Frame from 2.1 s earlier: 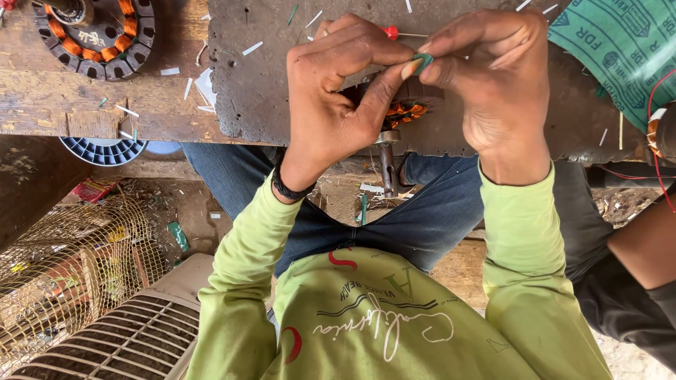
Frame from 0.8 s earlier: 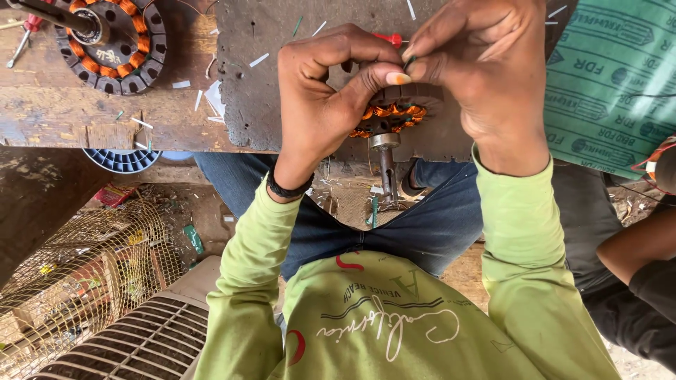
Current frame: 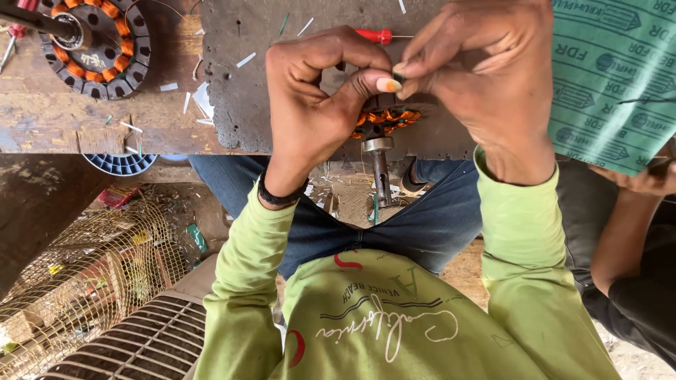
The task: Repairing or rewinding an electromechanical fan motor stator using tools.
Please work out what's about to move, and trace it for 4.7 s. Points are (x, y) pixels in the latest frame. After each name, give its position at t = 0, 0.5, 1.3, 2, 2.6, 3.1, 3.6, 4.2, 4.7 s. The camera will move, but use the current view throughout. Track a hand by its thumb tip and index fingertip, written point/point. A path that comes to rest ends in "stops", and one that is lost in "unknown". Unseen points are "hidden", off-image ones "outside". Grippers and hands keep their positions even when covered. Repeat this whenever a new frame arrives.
fan stator with copper coils and shaft: (380, 114) (369, 117) (374, 118) (375, 120) (372, 118) (367, 106) (365, 109) (358, 114) (357, 111)
small folded green paper strip: (398, 77) (388, 67) (392, 70) (393, 77) (392, 64) (392, 92) (393, 113) (378, 122) (391, 115)
left hand: (393, 70)/(385, 71) (383, 67)/(379, 64) (387, 70)/(383, 64) (391, 76)/(385, 68) (383, 69)/(371, 62) (354, 94)/(367, 69) (358, 108)/(369, 82) (355, 116)/(361, 89) (359, 111)/(363, 81)
right hand: (395, 65)/(411, 65) (374, 91)/(394, 59) (379, 96)/(393, 58) (399, 104)/(388, 60) (400, 83)/(399, 63) (437, 68)/(426, 66) (411, 100)/(408, 102) (403, 120)/(387, 119) (401, 107)/(405, 103)

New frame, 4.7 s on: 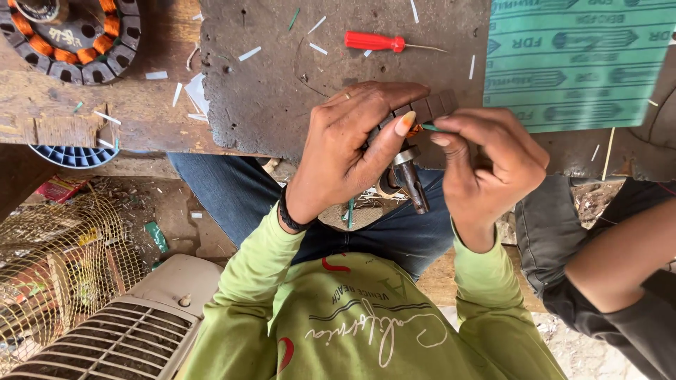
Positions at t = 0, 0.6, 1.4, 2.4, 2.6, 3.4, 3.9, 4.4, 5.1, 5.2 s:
fan stator with copper coils and shaft: (404, 121) (402, 117) (404, 122) (424, 127) (419, 127) (412, 136) (410, 151) (410, 158) (406, 166) (405, 167)
small folded green paper strip: (430, 128) (425, 135) (419, 142) (422, 149) (420, 147) (421, 152) hidden hidden hidden hidden
left hand: (408, 123)/(415, 92) (407, 121)/(411, 90) (409, 133)/(412, 98) (420, 137)/(421, 109) (416, 131)/(417, 107) (408, 144)/(411, 118) (414, 158)/(417, 131) (414, 176)/(410, 133) (416, 204)/(398, 170) (416, 206)/(396, 176)
right hand: (441, 121)/(447, 117) (453, 118)/(447, 125) (436, 136)/(437, 131) (438, 138)/(439, 141) (441, 138)/(439, 139) (420, 165)/(463, 105) (417, 156)/(433, 128) (416, 175)/(428, 143) (434, 172)/(430, 169) (434, 175)/(430, 172)

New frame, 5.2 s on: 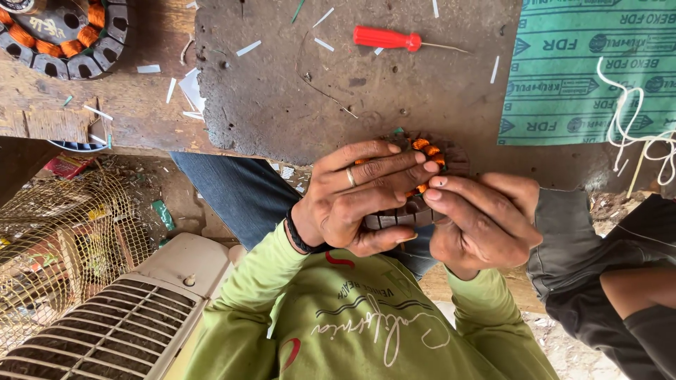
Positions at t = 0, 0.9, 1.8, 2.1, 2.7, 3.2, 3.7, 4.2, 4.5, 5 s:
fan stator with copper coils and shaft: (408, 185) (404, 178) (403, 178) (407, 183) (409, 159) (412, 156) (411, 177) (399, 184) (406, 183) (412, 169)
red-handled screwdriver: (407, 41) (407, 41) (407, 41) (407, 41) (407, 41) (407, 41) (407, 41) (576, 33) (562, 229) (473, 229)
small folded green paper strip: hidden (413, 178) (410, 180) (417, 166) (433, 133) (437, 132) (431, 152) (427, 167) (425, 175) (426, 153)
left hand: (417, 233)/(397, 198) (402, 221)/(385, 185) (406, 223)/(384, 183) (415, 231)/(389, 193) (410, 178)/(408, 139) (410, 173)/(405, 137) (397, 209)/(398, 155) (408, 245)/(392, 201) (406, 237)/(386, 195) (398, 210)/(386, 167)
right hand: (440, 192)/(436, 191) (415, 198)/(428, 171) (445, 185)/(435, 172) (442, 197)/(433, 179) (447, 147)/(443, 160) (436, 158)/(422, 164) (425, 75)/(422, 19) (549, 71)/(579, 46) (548, 234)/(579, 223) (479, 239)/(504, 234)

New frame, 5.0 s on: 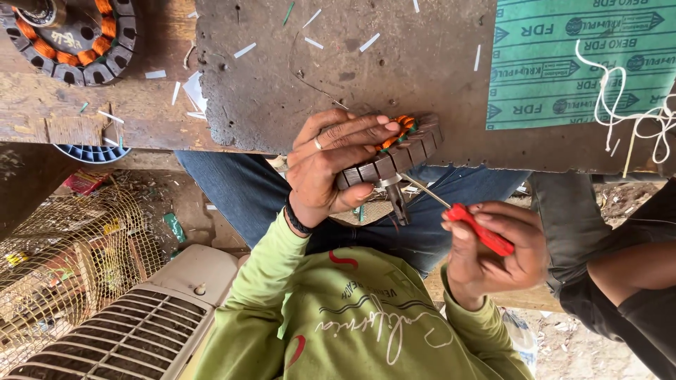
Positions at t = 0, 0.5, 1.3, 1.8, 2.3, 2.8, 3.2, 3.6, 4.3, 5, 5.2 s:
fan stator with copper coils and shaft: (391, 153) (399, 163) (396, 163) (378, 136) (372, 124) (359, 116) (357, 113) (360, 118) (357, 123) (350, 110) (359, 116)
red-handled screwdriver: (461, 215) (422, 214) (424, 215) (441, 221) (450, 25) (481, 83) stops
small folded green paper strip: (402, 137) (415, 157) (411, 166) (391, 150) (366, 130) (360, 115) (346, 99) (350, 92) hidden hidden (346, 88)
large green printed insulation sheet: (581, 61) (581, 61) (581, 61) (581, 61) (581, 61) (581, 61) (581, 61) (581, 61) (553, 96) (594, 102) (611, 105)
white string: (625, 106) (625, 106) (625, 106) (625, 106) (625, 106) (625, 106) (625, 106) (625, 106) (625, 106) (664, 121) outside
left hand: (378, 191)/(369, 154) (402, 219)/(379, 177) (401, 224)/(374, 178) (358, 152)/(366, 120) (335, 121)/(350, 95) (323, 94)/(338, 80) (298, 88)/(327, 77) (296, 103)/(322, 72) (298, 103)/(310, 92) (293, 100)/(300, 54) (304, 120)/(313, 63)
right hand: (464, 222)/(490, 217) (419, 230)/(428, 215) (423, 221)/(427, 202) (429, 214)/(432, 191) (458, 75)/(471, 39) (363, 127)/(373, 113) (375, 135)/(408, 95) (428, 136)/(443, 119) (519, 160)/(570, 140) (656, 108)/(644, 110) (656, 103)/(656, 93)

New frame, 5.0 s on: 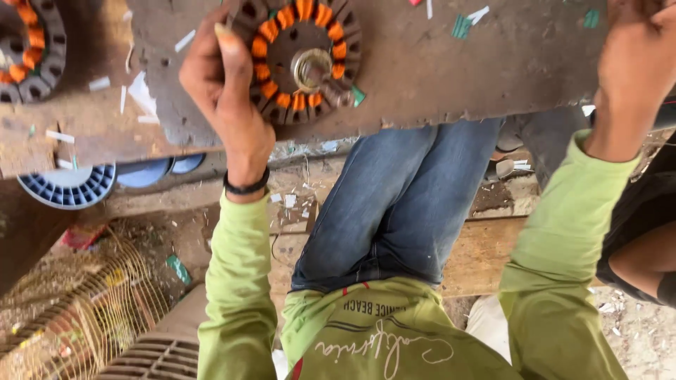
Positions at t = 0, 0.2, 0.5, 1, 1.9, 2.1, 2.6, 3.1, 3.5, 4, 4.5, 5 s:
fan stator with copper coils and shaft: (298, 57) (305, 55) (313, 55) (302, 57) (311, 57) (314, 56) (309, 65) (312, 69) (299, 69) (296, 80) (294, 85) (281, 68)
red-handled screwdriver: (415, 2) (415, 2) (415, 2) (415, 2) (415, 2) outside outside (432, 38) (422, 59) (375, 73) (398, 29) outside
small folded green paper strip: hidden (284, 26) (293, 35) (300, 40) hidden hidden hidden hidden (309, 56) (313, 78) (313, 82) (308, 63)
large green printed insulation sheet: (552, 17) (567, 10) outside outside outside stops
white string: (629, 17) (641, 15) (663, 22) hidden hidden outside stops
small green paper scrap: (357, 95) (357, 95) (357, 95) (357, 95) (357, 95) (357, 95) (357, 95) (357, 95) (357, 95) (357, 95) (373, 29) (368, 21)
left hand: (233, 46)/(237, 8) (243, 57)/(249, 12) (253, 64)/(256, 18) (241, 25)/(277, 1) (277, 37)/(303, 8) (283, 37)/(308, 14) (275, 40)/(284, 13) (290, 53)/(300, 31) (245, 60)/(256, 29) (256, 96)/(270, 57) (253, 96)/(270, 59) (264, 59)/(275, 39)
right hand: (619, 10)/(607, 16) outside (500, 48)/(494, 16) (527, 66)/(562, 15) (389, 11)/outside outside (564, 12)/outside (402, 46)/outside (409, 61)/(405, 46) (398, 86)/(369, 47) (370, 33)/(392, 29) (476, 8)/(485, 3)

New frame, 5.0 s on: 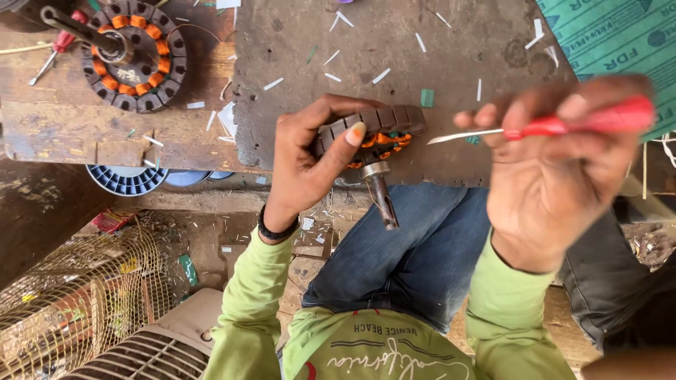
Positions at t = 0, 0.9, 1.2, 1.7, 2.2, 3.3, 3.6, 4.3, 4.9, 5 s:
fan stator with copper coils and shaft: (370, 135) (370, 101) (381, 97) (375, 103) (366, 111) (358, 101) (359, 103) (370, 98) (353, 112) (357, 114)
red-handled screwdriver: (539, 128) (492, 43) (500, 34) (470, 36) (427, 17) (503, 7) (472, 48) (392, 158) (543, 65) (528, 62)
small folded green paper strip: (393, 135) (391, 94) (402, 90) hidden hidden hidden hidden hidden (372, 115) (379, 117)
left hand: (360, 127)/(369, 111) (357, 95)/(368, 74) (366, 92)/(375, 72) (360, 99)/(371, 76) (358, 103)/(363, 80) (355, 105)/(357, 77) (360, 104)/(357, 73) (363, 110)/(356, 75) (328, 111)/(360, 90) (339, 110)/(368, 93)
right hand: (549, 136)/(557, 134) (497, 47)/(518, 40) (517, 26)/(526, 26) (483, 42)/(486, 23) outside/(426, 14) outside/(493, 53) (470, 26)/(465, 99) (354, 182)/(402, 167) (662, 46)/(603, 45) (611, 73)/(575, 43)

